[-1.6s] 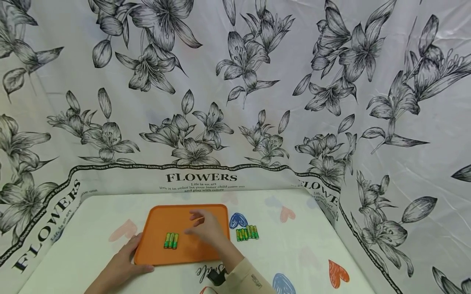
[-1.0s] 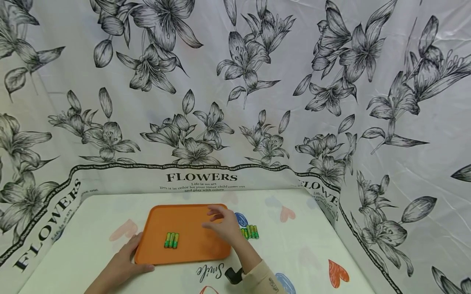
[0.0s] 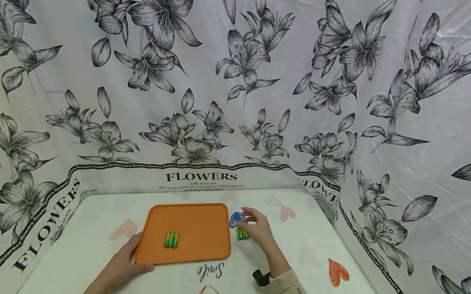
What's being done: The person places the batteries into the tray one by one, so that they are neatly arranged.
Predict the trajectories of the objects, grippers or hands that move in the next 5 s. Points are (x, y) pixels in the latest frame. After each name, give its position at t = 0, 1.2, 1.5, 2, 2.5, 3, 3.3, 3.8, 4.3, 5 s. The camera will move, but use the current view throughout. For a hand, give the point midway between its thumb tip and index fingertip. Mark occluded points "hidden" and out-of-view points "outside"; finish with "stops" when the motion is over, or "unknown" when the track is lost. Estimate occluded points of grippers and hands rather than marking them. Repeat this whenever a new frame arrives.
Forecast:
green and yellow battery: (256, 231) (256, 231) (256, 231) (257, 231) (257, 225) (250, 219) (242, 219) (229, 219) (217, 222) (201, 226)
right hand: (233, 217) (250, 232) (250, 234) (251, 235) (251, 227) (244, 221) (235, 221) (223, 221) (211, 223) (194, 228)

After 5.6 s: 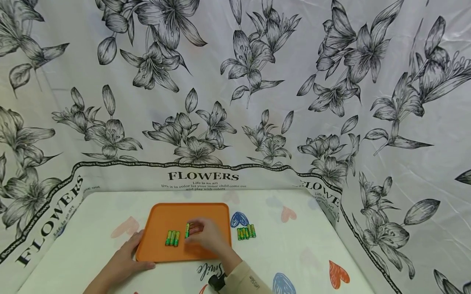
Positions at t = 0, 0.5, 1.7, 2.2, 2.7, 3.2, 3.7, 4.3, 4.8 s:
green and yellow battery: (187, 231) (182, 236) stops
right hand: (180, 233) (173, 239) (172, 242) (178, 235) (188, 225) (201, 218) (214, 216) (232, 215) (242, 219)

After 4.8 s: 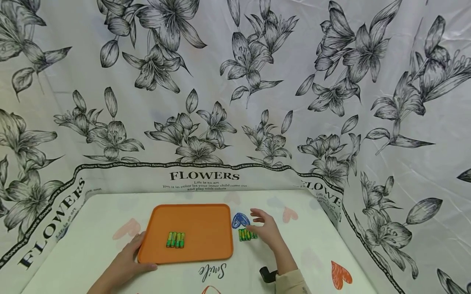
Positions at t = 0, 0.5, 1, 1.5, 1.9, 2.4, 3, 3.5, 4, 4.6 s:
green and yellow battery: (255, 234) (255, 234) (255, 234) (255, 231) (257, 228) (249, 217) (232, 217) (221, 218) (208, 222) (194, 229)
right hand: (243, 219) (249, 229) (248, 234) (250, 235) (251, 229) (242, 218) (226, 219) (214, 219) (202, 224) (186, 232)

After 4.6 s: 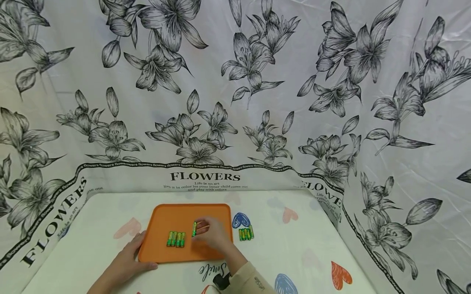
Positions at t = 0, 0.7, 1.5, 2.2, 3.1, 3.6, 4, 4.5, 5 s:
green and yellow battery: (194, 229) (187, 238) stops
right hand: (187, 232) (178, 241) (177, 242) (185, 232) (211, 217) (228, 218) (243, 221) (248, 233) (246, 235)

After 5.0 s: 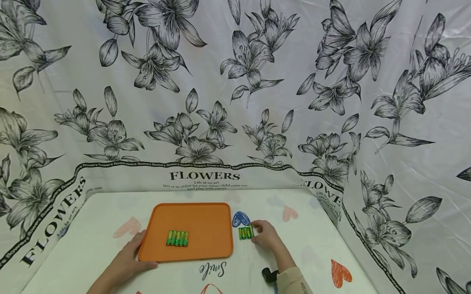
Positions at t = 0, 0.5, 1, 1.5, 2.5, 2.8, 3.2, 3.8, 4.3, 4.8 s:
green and yellow battery: (252, 232) (253, 230) (248, 225) (236, 223) (213, 223) (207, 223) (199, 226) (191, 233) (189, 237) (189, 237)
right hand: (246, 234) (248, 233) (243, 227) (230, 227) (206, 226) (200, 227) (191, 229) (183, 236) (181, 239) (181, 240)

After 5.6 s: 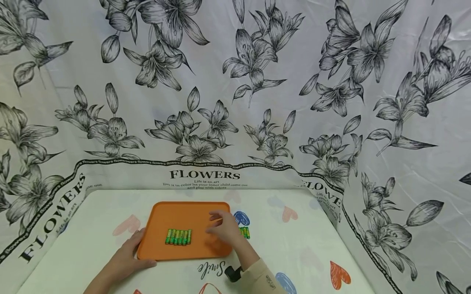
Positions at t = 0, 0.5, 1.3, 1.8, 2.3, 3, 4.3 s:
green and yellow battery: (248, 233) (248, 233) (248, 233) (248, 233) (248, 232) (246, 226) (209, 228)
right hand: (201, 223) (217, 218) (239, 228) (242, 235) (242, 236) (240, 229) (202, 231)

